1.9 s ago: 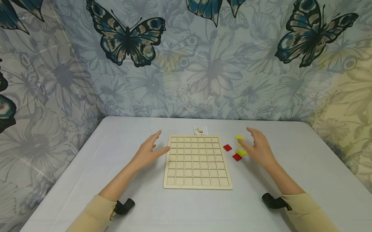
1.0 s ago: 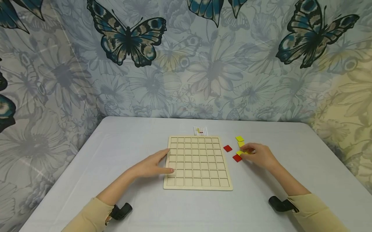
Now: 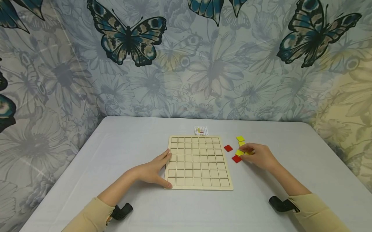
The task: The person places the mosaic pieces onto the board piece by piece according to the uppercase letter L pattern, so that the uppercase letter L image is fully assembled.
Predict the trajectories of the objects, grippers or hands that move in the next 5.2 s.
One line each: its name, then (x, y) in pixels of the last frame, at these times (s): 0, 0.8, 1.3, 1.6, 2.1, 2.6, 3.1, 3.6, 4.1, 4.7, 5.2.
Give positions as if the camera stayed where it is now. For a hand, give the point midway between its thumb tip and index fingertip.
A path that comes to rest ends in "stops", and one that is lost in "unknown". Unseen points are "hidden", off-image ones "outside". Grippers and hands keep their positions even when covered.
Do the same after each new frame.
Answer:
yellow square mosaic tile: (239, 153) (228, 149) (214, 147) (206, 146) (194, 145) (189, 144) stops
right hand: (246, 153) (235, 150) (221, 148) (211, 147) (200, 146) (195, 146) (194, 146) (194, 145) (195, 142) (208, 140) (223, 138)

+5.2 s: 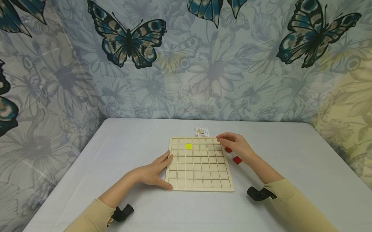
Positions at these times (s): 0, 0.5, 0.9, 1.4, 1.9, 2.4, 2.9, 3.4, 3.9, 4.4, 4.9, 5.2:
yellow square mosaic tile: (243, 145) (243, 145) (243, 145) (243, 145) (241, 145) (241, 144) (234, 142) (215, 143) (198, 152) (191, 154) stops
right hand: (223, 139) (239, 138) (247, 141) (248, 145) (248, 146) (249, 145) (241, 143) (221, 145) (204, 154) (197, 155) stops

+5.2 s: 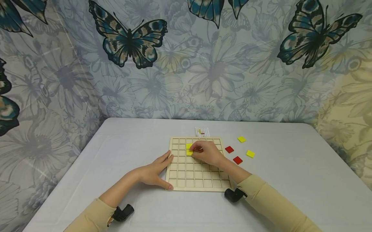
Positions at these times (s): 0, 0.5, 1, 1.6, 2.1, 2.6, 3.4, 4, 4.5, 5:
right hand: (196, 153) (196, 154) (195, 154) (205, 144) (224, 137) (234, 137) (246, 138) (245, 140) stops

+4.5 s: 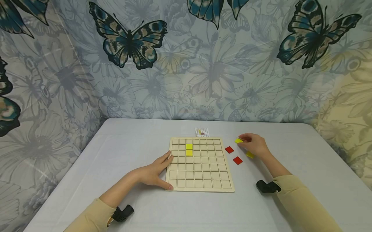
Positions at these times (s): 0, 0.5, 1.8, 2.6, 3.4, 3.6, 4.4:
yellow square mosaic tile: (239, 140) (238, 140) (196, 158) (191, 161) stops
right hand: (245, 141) (244, 141) (201, 159) (196, 162) (195, 161) (195, 161) (219, 152)

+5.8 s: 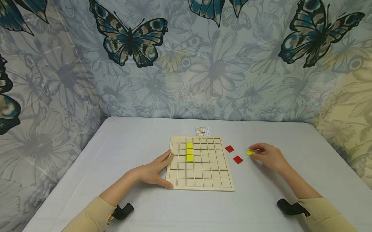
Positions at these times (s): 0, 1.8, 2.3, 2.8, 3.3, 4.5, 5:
yellow square mosaic tile: (251, 152) (221, 156) (201, 163) (193, 167) (190, 166) stops
right hand: (256, 153) (227, 157) (207, 165) (198, 169) (196, 168) (208, 157) (226, 149)

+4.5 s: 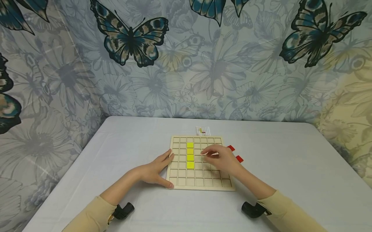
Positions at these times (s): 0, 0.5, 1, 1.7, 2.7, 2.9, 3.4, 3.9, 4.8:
red square mosaic tile: (231, 148) (231, 148) (231, 148) (230, 148) (229, 147) (226, 147) (216, 151) (205, 159) (199, 165)
right hand: (209, 157) (226, 148) (235, 148) (236, 148) (236, 147) (232, 148) (222, 151) (210, 161) (204, 167)

